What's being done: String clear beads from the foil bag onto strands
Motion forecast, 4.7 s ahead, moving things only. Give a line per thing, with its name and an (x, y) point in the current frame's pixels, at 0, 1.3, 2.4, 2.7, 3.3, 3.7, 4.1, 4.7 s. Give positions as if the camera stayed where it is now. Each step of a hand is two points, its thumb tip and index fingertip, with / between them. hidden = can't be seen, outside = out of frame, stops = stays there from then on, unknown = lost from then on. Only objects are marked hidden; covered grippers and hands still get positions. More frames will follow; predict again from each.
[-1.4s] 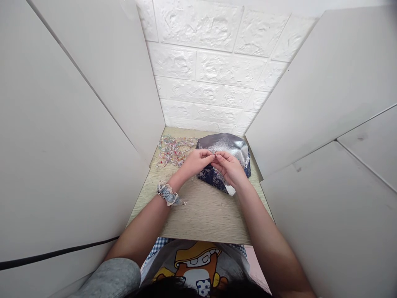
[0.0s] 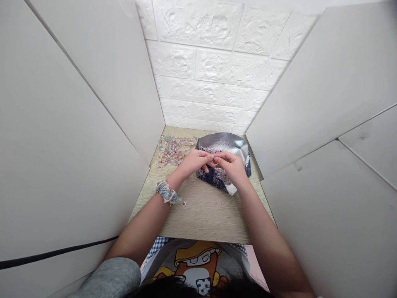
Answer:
left hand: (216, 156)/(216, 162) (207, 157)/(207, 162) (209, 155)/(210, 160) (212, 157)/(214, 164) (211, 157)/(212, 164) (210, 152)/(213, 157) (209, 154)/(212, 160) (217, 157)/(216, 163)
right hand: (215, 159)/(214, 159) (226, 160)/(223, 162) (225, 163)/(224, 158) (211, 161)/(207, 154) (226, 165)/(220, 165) (226, 163)/(222, 161) (221, 160)/(219, 162) (221, 154)/(220, 157)

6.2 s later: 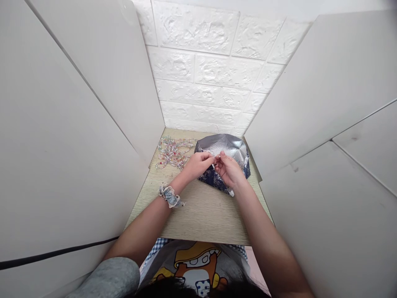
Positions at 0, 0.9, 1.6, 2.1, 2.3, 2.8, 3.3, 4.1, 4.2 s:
right hand: (221, 151)/(218, 158) (215, 173)/(207, 174) (219, 157)/(217, 158) (219, 158)/(218, 157) (217, 159)/(216, 158) (218, 159)/(216, 158) (216, 161)/(214, 161) (217, 161)/(211, 162) (217, 161)/(211, 162)

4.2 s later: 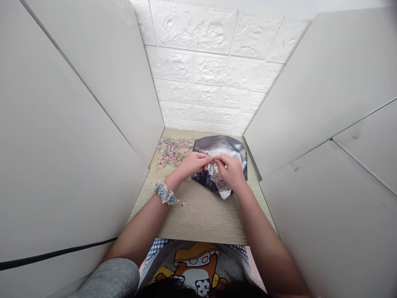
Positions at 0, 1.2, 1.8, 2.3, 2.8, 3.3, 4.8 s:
left hand: (214, 158)/(209, 168) (213, 154)/(212, 160) (215, 158)/(214, 164) (218, 161)/(214, 168) stops
right hand: (217, 161)/(210, 161) (216, 179)/(216, 178) (222, 155)/(220, 160) stops

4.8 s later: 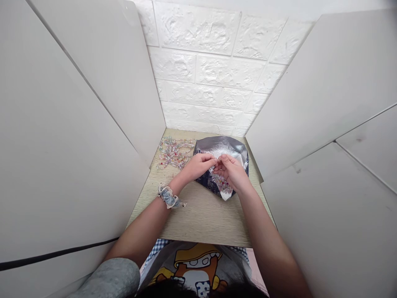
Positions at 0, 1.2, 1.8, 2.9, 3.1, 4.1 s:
right hand: (222, 155)/(219, 161) (221, 155)/(219, 161) (217, 157)/(216, 163) (221, 157)/(220, 160) (218, 160)/(217, 161) (218, 163)/(214, 164)

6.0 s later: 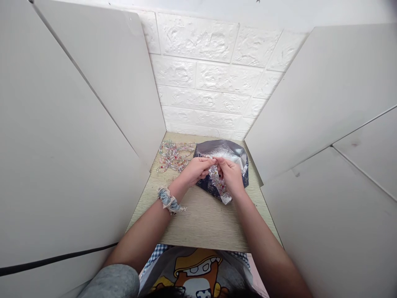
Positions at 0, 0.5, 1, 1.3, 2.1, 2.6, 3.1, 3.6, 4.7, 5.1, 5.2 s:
thin beading strand: (215, 161) (214, 160) (211, 158) (212, 161) (216, 162) (203, 151) (205, 153) (205, 153) (205, 154) (210, 158) (210, 157)
left hand: (218, 160)/(216, 168) (215, 159)/(215, 165) (213, 157)/(214, 162) (214, 159)/(215, 165) (217, 163)/(216, 169) (202, 149)/(206, 152) (199, 149)/(202, 151) (204, 152)/(207, 156) (207, 153)/(209, 159) (212, 159)/(213, 164) (211, 158)/(212, 164)
right hand: (220, 158)/(213, 161) (222, 161)/(219, 160) (225, 161)/(222, 161) (217, 180)/(211, 179) (222, 163)/(221, 161) (214, 173)/(210, 169) (212, 175)/(208, 176) (222, 159)/(218, 161) (210, 166)/(208, 167) (223, 157)/(220, 158) (221, 159)/(218, 161)

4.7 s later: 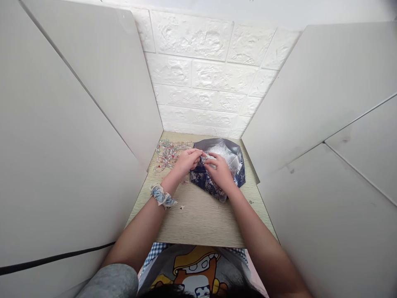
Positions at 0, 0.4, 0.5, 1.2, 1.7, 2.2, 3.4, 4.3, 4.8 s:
thin beading strand: (202, 153) (207, 156) (206, 156) (206, 156) (208, 159) (206, 156) (207, 157) (209, 158) (211, 161)
left hand: (204, 152)/(205, 158) (208, 157)/(209, 163) (208, 157)/(209, 163) (208, 156)/(209, 162) (211, 159)/(212, 166) (208, 156)/(209, 163) (208, 156)/(209, 163) (210, 159)/(212, 166) (214, 161)/(217, 167)
right hand: (207, 165)/(205, 166) (220, 156)/(216, 156) (217, 158)/(215, 160) (206, 170)/(200, 172) (220, 155)/(214, 156) (218, 156)/(214, 156) (220, 187)/(216, 190) (223, 158)/(220, 162) (218, 161)/(215, 160)

